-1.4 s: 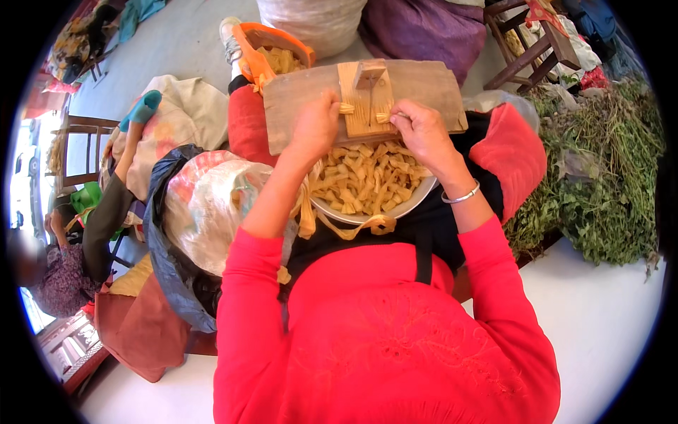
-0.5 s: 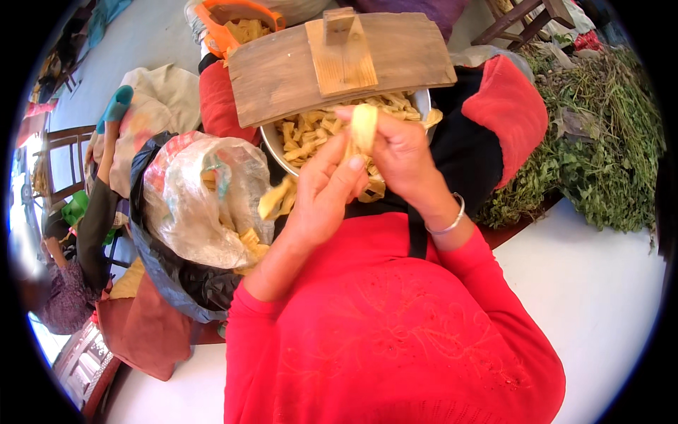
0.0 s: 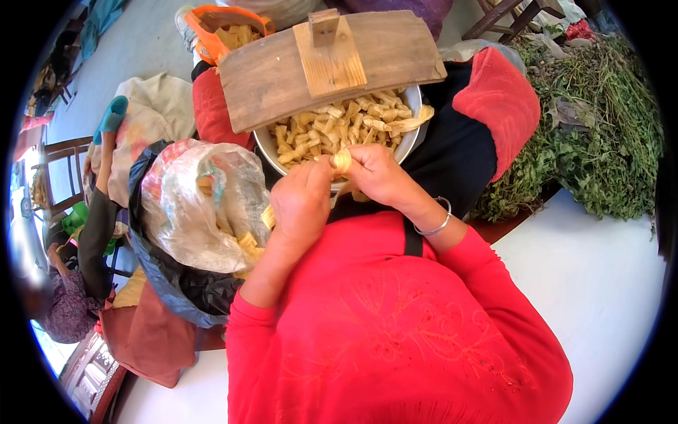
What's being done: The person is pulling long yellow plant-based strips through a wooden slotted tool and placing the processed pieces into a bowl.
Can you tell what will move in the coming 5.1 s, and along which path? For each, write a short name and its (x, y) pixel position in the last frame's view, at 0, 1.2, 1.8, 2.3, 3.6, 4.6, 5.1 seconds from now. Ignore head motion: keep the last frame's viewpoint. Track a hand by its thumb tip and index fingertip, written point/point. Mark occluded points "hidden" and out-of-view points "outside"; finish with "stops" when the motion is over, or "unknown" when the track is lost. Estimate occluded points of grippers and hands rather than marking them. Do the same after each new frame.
long yellow strip: (341, 162) (347, 172) (331, 87) (288, 178) (355, 151) (352, 156) (349, 150)
left hand: (329, 172)/(329, 156) (338, 154)/(336, 145) (315, 86)/(317, 85) (299, 70)/(297, 73) (341, 157)/(343, 147) (346, 160)/(355, 133) (337, 141)/(349, 150)
right hand: (335, 162)/(335, 166) (349, 137)/(343, 133) (358, 74)/(354, 75) (356, 71)/(356, 68) (353, 145)/(354, 141) (346, 155)/(341, 162) (352, 141)/(349, 137)

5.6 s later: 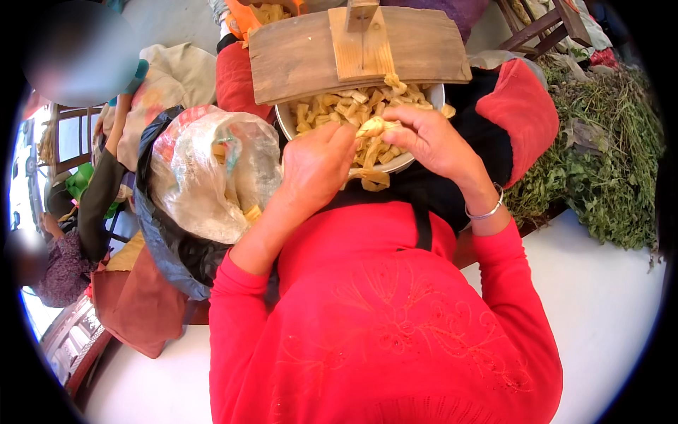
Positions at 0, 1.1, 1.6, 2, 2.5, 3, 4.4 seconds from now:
long yellow strip: (371, 129) (365, 67) (300, 151) (372, 117) (387, 104) (375, 113) (374, 135)
left hand: (354, 141)/(353, 132) (348, 65)/(352, 73) (330, 56)/(324, 61) (368, 115)/(376, 129) (368, 103)/(385, 109) (373, 125)/(379, 124) (364, 135)/(372, 122)
right hand: (388, 128)/(389, 127) (393, 63)/(391, 66) (395, 63)/(394, 60) (370, 77)/(385, 85) (372, 105)/(358, 96) (375, 111)/(369, 97) (382, 142)/(379, 134)

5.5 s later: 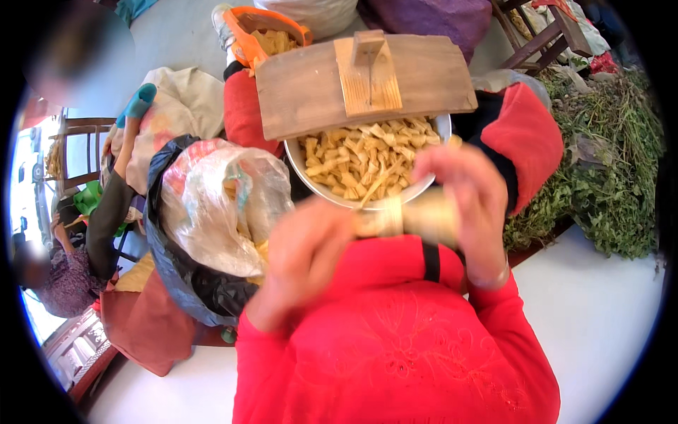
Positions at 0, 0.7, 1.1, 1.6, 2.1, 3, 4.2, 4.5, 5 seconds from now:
long yellow strip: (390, 215) (381, 174) (380, 154) (350, 135) (351, 175) (386, 148) (390, 163) (384, 172) (390, 183)
left hand: (356, 240)/(358, 234) (372, 165)/(371, 160) (362, 149)/(367, 155) (350, 88)/(353, 93) (353, 112)/(351, 116) (393, 170)/(394, 149) (378, 165)/(387, 177) (363, 181)/(358, 181) (382, 174)/(376, 193)
right hand: (464, 207)/(433, 166) (399, 160)/(391, 154) (398, 147)/(386, 132) (398, 88)/(393, 86) (390, 117)/(394, 106) (385, 150)/(375, 130) (397, 157)/(397, 158) (426, 130)/(422, 110) (409, 173)/(403, 173)

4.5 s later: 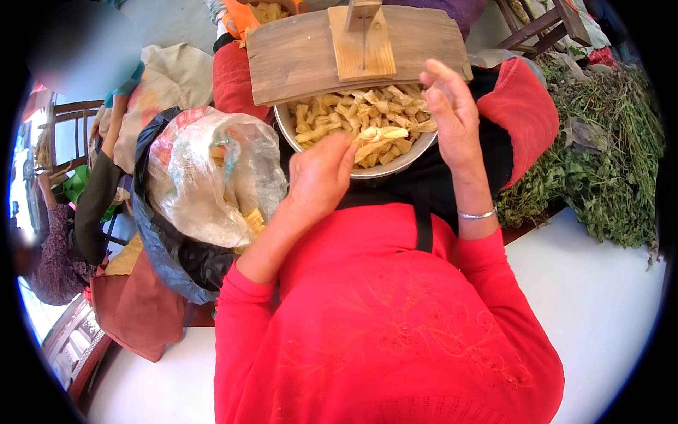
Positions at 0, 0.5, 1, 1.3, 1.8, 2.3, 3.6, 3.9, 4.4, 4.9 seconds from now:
long yellow strip: (376, 138) (383, 147) (356, 61) (340, 121) (384, 147) (381, 121) (378, 127) (372, 145) (372, 141) (370, 151)
left hand: (354, 146)/(349, 146) (374, 137)/(368, 158) (337, 58)/(339, 61) (326, 58)/(320, 58) (359, 146)/(358, 157) (384, 145)/(391, 138) (372, 130)/(365, 121) (349, 146)/(352, 151) (357, 154)/(364, 148) (354, 150)/(349, 149)
right hand: (420, 94)/(416, 75) (403, 137)/(396, 137) (389, 60)/(387, 61) (393, 65)/(392, 62) (399, 119)/(414, 128) (385, 120)/(373, 106) (375, 136)/(370, 134) (385, 122)/(380, 116) (374, 149)/(367, 134) (382, 153)/(381, 142)

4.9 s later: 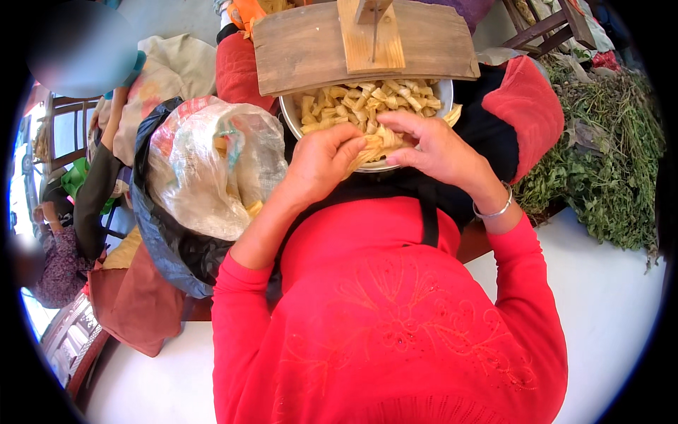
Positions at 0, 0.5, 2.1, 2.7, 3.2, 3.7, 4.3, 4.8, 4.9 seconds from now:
long yellow strip: (378, 144) (372, 139) (369, 61) (349, 112) (390, 140) (397, 98) (389, 130) (388, 110) (385, 109)
left hand: (362, 143)/(357, 142) (342, 145)/(341, 149) (351, 55)/(355, 62) (337, 57)/(334, 62) (368, 143)/(371, 154) (405, 120)/(409, 96) (370, 135)/(381, 116) (383, 114)/(381, 113) (375, 108)/(385, 113)
right hand: (391, 147)/(390, 136) (425, 149)/(426, 133) (404, 61)/(401, 63) (403, 63)/(407, 57) (411, 100)/(421, 107) (392, 96)/(381, 76) (381, 126)/(375, 146) (388, 122)/(387, 121) (390, 118)/(390, 116)

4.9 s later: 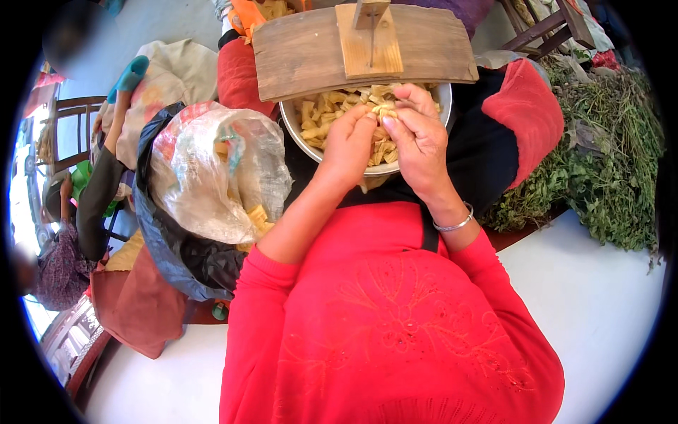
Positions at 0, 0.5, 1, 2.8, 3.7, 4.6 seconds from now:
long yellow strip: (382, 113) (384, 136) (387, 130) (381, 141) (377, 165) hidden
long yellow strip: hidden hidden hidden hidden (384, 209) (419, 95)
left hand: (372, 112)/(382, 118) (368, 144)/(364, 139) (379, 131)/(377, 146) unknown
right hand: (387, 122)/(387, 121) (403, 122)/(395, 95) (401, 134)/(398, 134) (402, 151)/(401, 130) (416, 192)/(409, 175) (401, 98)/(386, 86)

